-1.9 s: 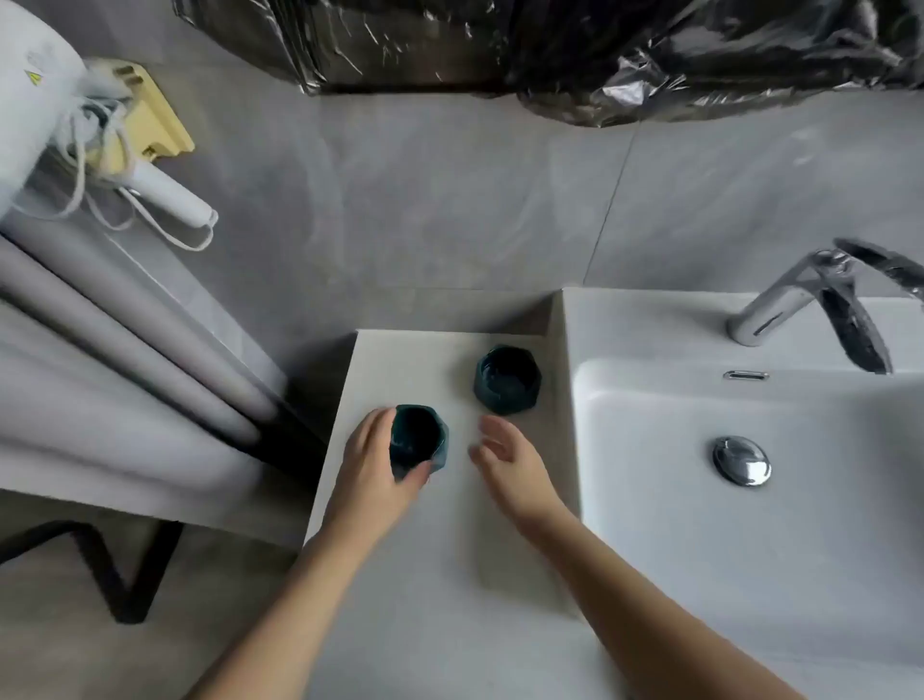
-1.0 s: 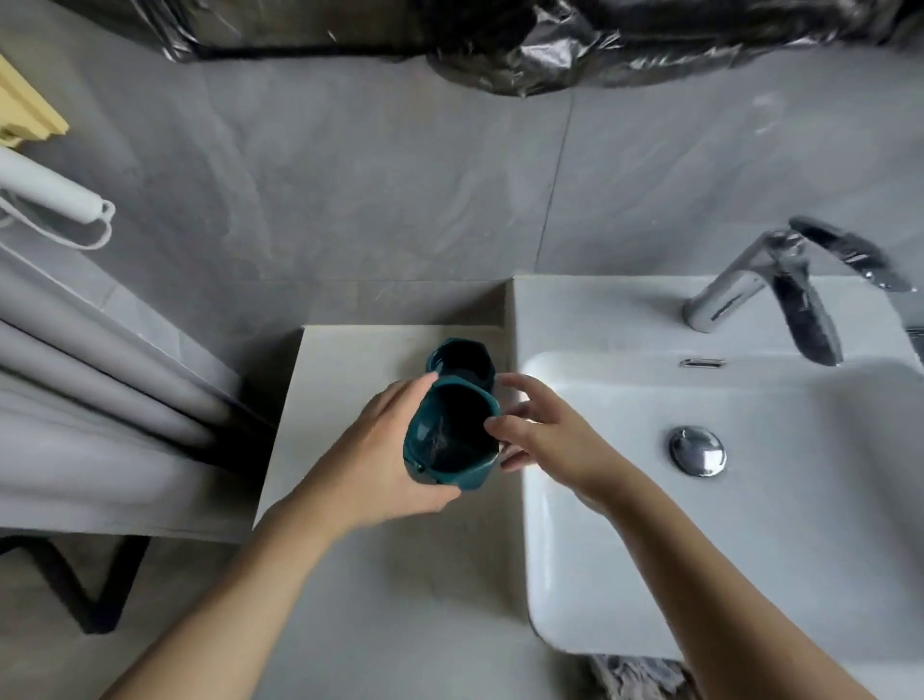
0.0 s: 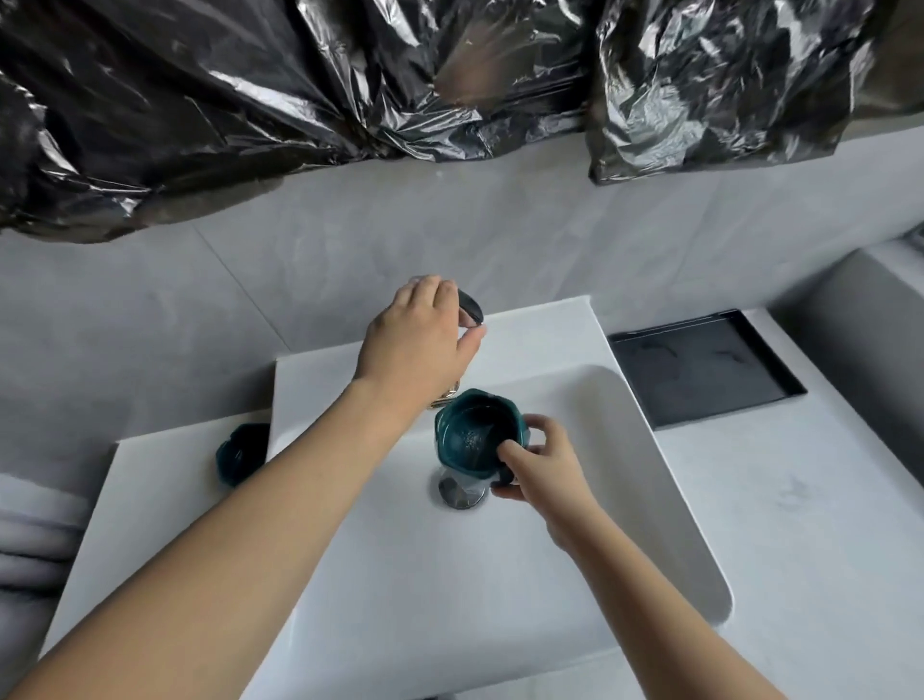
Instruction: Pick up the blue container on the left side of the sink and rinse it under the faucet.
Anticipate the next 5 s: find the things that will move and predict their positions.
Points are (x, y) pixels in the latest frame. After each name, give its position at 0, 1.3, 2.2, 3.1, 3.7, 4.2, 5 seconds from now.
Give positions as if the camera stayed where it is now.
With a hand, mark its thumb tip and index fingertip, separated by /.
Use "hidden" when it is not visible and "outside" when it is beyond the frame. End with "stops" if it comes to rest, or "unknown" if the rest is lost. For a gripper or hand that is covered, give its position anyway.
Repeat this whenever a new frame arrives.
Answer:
teal hexagonal container: (479, 434) (453, 419) (462, 478) (484, 453) (467, 464) (458, 448) (452, 442)
chrome faucet lever: (465, 305) (435, 286) stops
left hand: (475, 329)/(440, 301) (426, 418)/(441, 402) (434, 468)/(434, 485) (481, 432)/(462, 455) (458, 479)/(462, 435) (442, 467)/(448, 426) (442, 462)/(440, 410)
right hand: (504, 448)/(514, 423) (491, 419)/(492, 411) (512, 484)/(508, 488) (494, 499)/(509, 461) (469, 495)/(482, 470) (470, 473)/(482, 439) (462, 464)/(474, 421)

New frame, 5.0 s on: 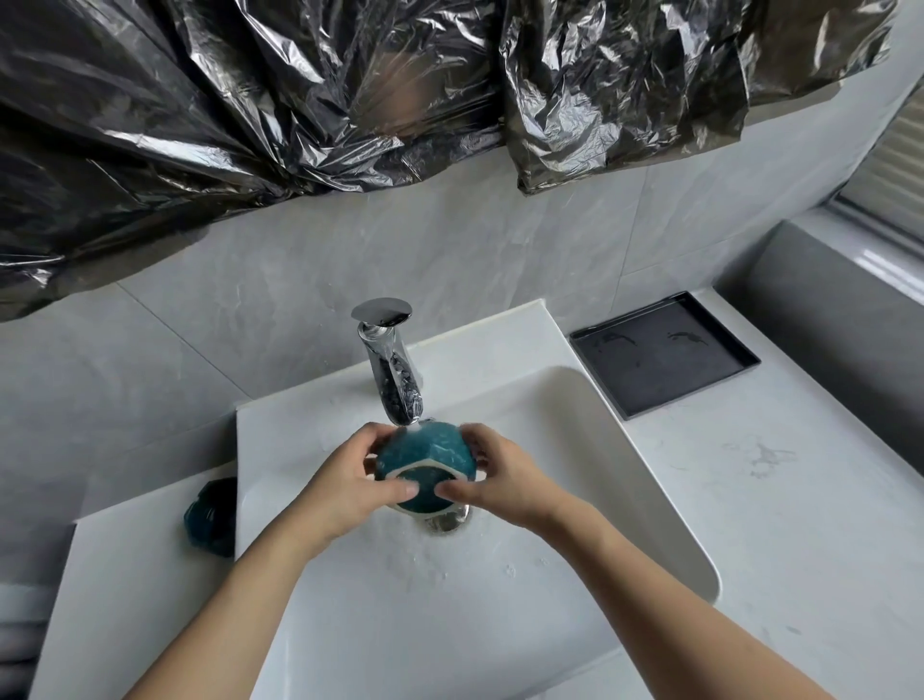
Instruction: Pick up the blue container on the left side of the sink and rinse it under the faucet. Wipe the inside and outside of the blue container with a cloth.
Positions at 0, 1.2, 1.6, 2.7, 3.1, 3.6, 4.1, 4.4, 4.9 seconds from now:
teal hexagonal container: (426, 468) (425, 475) (425, 486) (458, 511) (437, 545) (461, 564) (476, 628) (486, 676) (451, 570)
gray cloth: hidden hidden hidden hidden outside outside outside outside (434, 543)
left hand: (418, 491)/(409, 437) (414, 489)/(411, 462) (395, 483)/(396, 475) (431, 564)/(426, 497) (428, 592)/(425, 515) (446, 577)/(450, 538) outside outside (402, 622)/(402, 611)
right hand: (438, 488)/(446, 442) (433, 471)/(445, 424) (438, 473)/(444, 476) (470, 486)/(479, 498) (441, 549)/(448, 478) (468, 549)/(449, 503) (511, 627)/(499, 575) (521, 677)/(507, 625) (450, 547)/(441, 540)

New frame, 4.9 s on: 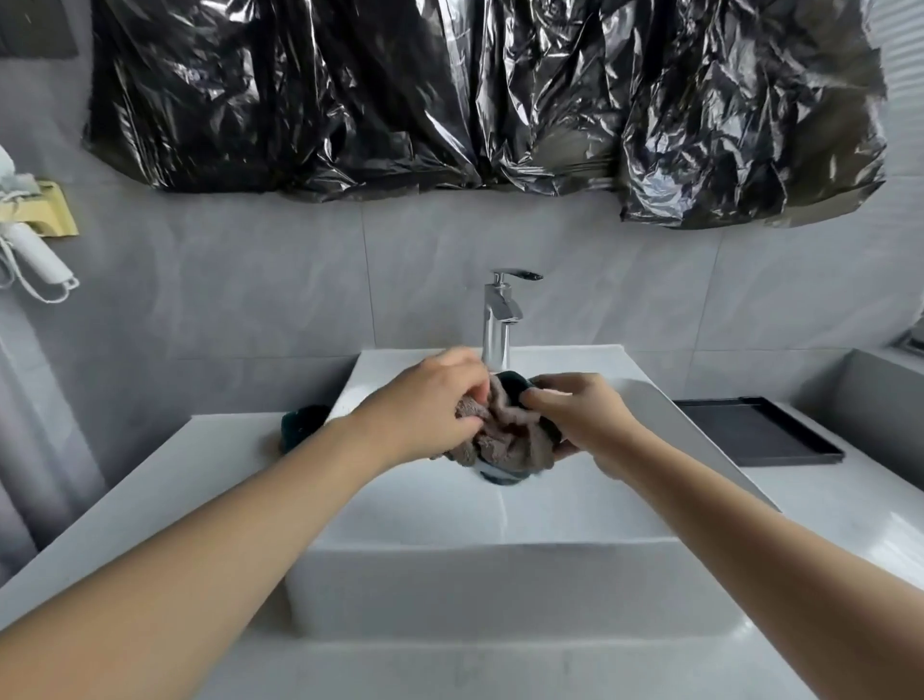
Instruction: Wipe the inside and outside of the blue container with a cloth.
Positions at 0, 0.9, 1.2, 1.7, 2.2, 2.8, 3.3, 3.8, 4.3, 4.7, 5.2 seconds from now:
teal hexagonal container: (515, 427) (521, 415) (524, 410) (523, 403) (531, 399) (535, 412) (533, 401) (531, 398) (536, 412) (541, 408) (534, 423)
gray cloth: (500, 432) (498, 408) (508, 400) (510, 390) (512, 392) (524, 412) (525, 398) (524, 386) (519, 399) (527, 395) (514, 405)
left hand: (475, 414)/(479, 400) (516, 407)/(503, 383) (497, 413)/(521, 404) (516, 404)/(533, 376) (508, 392)/(509, 371) (496, 424)/(527, 409) (511, 431)/(526, 418) (511, 422)/(526, 400) (528, 426)/(537, 407) (512, 432)/(526, 409) (530, 435)/(536, 421)
right hand: (522, 397)/(516, 394) (521, 387)/(513, 390) (533, 386)/(522, 389) (536, 382)/(524, 390) (543, 381)/(531, 377) (546, 387)/(534, 383) (537, 373)/(533, 378) (542, 416)/(533, 351) (549, 423)/(542, 388) (536, 429)/(537, 377) (539, 427)/(535, 404)

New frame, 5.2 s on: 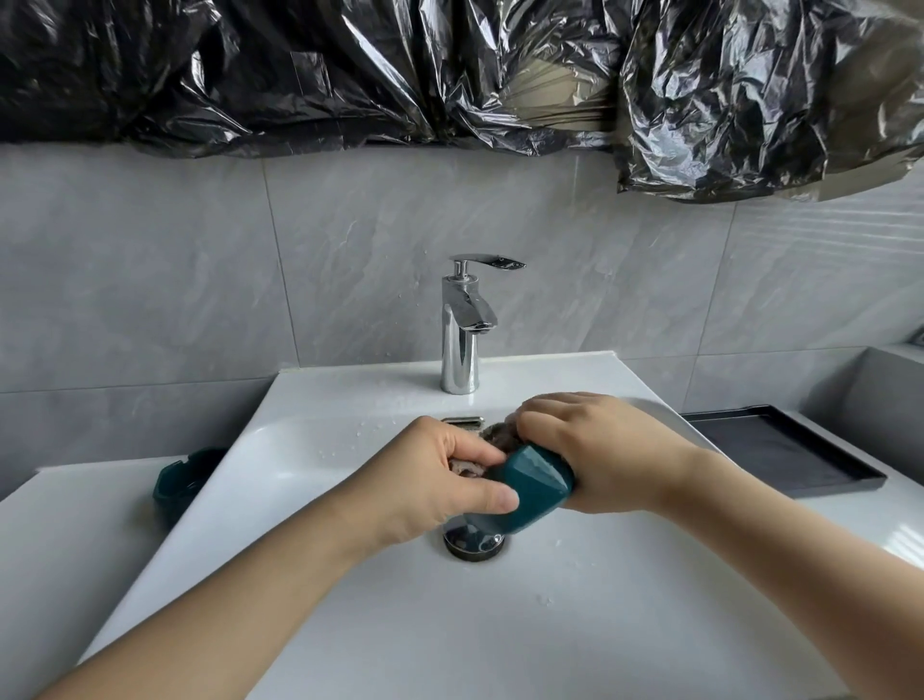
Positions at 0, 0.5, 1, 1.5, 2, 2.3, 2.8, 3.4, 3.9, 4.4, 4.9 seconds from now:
teal hexagonal container: (520, 481) (511, 448) (513, 455) (521, 453) (504, 457) (504, 451) (520, 445) (517, 446) (512, 462) (506, 463) (517, 448)
gray cloth: (488, 445) (479, 417) (483, 435) (490, 423) (464, 431) (477, 417) (490, 414) (498, 415) (488, 429) (487, 422) (501, 417)
left hand: (517, 505)/(523, 479) (484, 474)/(501, 438) (503, 488)/(524, 449) (497, 493)/(526, 442) (497, 481)/(513, 452) (479, 480)/(508, 441) (488, 487)/(517, 451) (495, 492)/(519, 449) (511, 490)/(517, 469) (514, 497)/(515, 461) (487, 488)/(509, 454)
right hand: (526, 482)/(519, 447) (513, 458)/(512, 409) (528, 455)/(508, 421) (519, 463)/(514, 408) (512, 463)/(500, 423) (513, 464)/(514, 412) (522, 465)/(521, 406) (516, 454)/(522, 408) (518, 463)/(509, 428) (532, 471)/(514, 436) (521, 453)/(529, 412)

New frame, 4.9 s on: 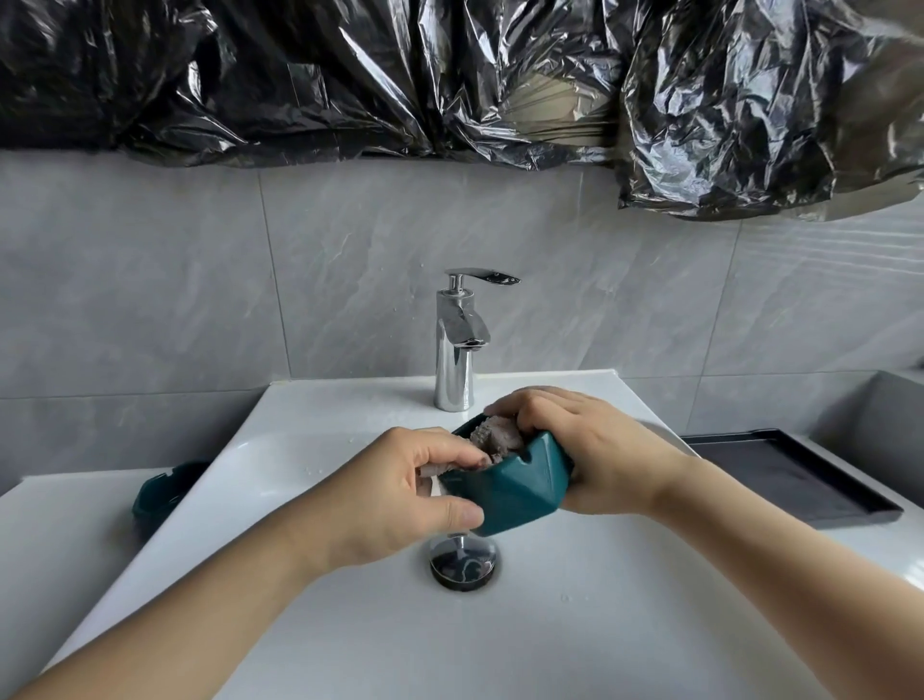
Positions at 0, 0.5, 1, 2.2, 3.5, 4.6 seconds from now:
teal hexagonal container: (507, 472) (501, 475) (480, 481) (502, 467) (482, 465) (497, 444)
gray cloth: (491, 439) (476, 437) (454, 450) (454, 446) (413, 493) (440, 457)
left hand: (473, 514)/(498, 479) (493, 501)/(507, 474) (460, 437)/(466, 437) (488, 481)/(474, 428) (437, 419)/(458, 413) (465, 449)/(467, 383)
right hand: (512, 477)/(520, 433) (508, 485)/(501, 427) (511, 468)/(480, 428) (499, 488)/(493, 437) (490, 483)/(497, 443) (508, 460)/(510, 426)

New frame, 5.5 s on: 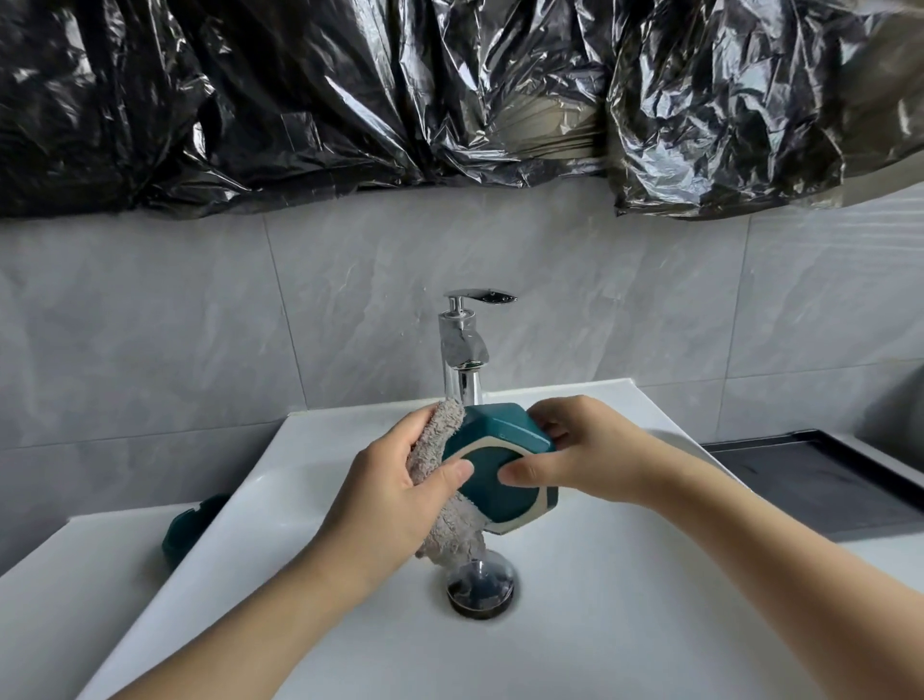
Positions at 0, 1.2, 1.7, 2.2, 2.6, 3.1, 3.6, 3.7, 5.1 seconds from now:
teal hexagonal container: (498, 468) (514, 495) (490, 465) (504, 488) (484, 469) (503, 467) (492, 486) (481, 475) (518, 461)
gray cloth: (445, 491) (473, 488) (432, 496) (453, 502) (423, 497) (457, 462) (423, 527) (420, 525) (444, 552)
left hand: (466, 459)/(463, 406) (476, 494)/(494, 428) (455, 464)/(460, 412) (473, 485)/(473, 410) (448, 461)/(457, 415) (450, 478)/(477, 408) (468, 470)/(458, 434) (453, 457)/(447, 428) (444, 438)/(468, 466)
right hand: (499, 477)/(522, 456) (504, 510)/(518, 470) (503, 490)/(505, 455) (500, 502)/(527, 470) (493, 483)/(506, 447) (498, 470)/(538, 444) (499, 478)/(512, 459) (481, 489)/(483, 413) (514, 553)/(519, 385)

